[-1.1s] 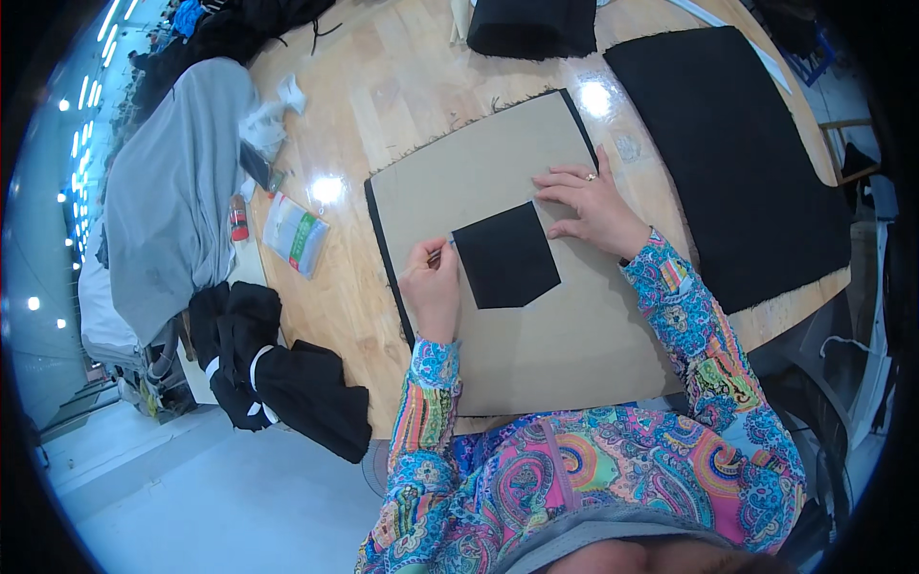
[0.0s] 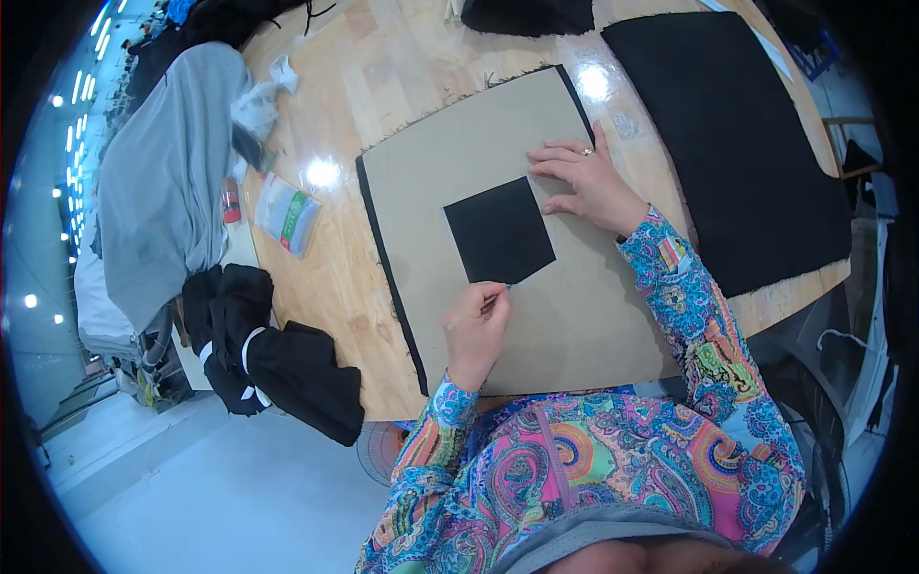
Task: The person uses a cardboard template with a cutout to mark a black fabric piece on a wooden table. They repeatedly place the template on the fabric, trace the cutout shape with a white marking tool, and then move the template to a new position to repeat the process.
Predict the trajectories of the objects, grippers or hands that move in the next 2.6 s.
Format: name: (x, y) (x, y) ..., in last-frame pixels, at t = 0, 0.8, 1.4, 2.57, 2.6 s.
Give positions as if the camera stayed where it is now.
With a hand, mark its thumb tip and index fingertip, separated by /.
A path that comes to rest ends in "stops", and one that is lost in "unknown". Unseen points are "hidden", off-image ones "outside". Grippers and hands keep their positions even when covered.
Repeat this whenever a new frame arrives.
small white marking chalk: (507, 288) (466, 288) (541, 267) hidden hidden
left hand: (502, 292)/(501, 287) (463, 294)/(461, 287) (538, 274)/(536, 269) (505, 296)/(504, 289) (505, 296)/(504, 289)

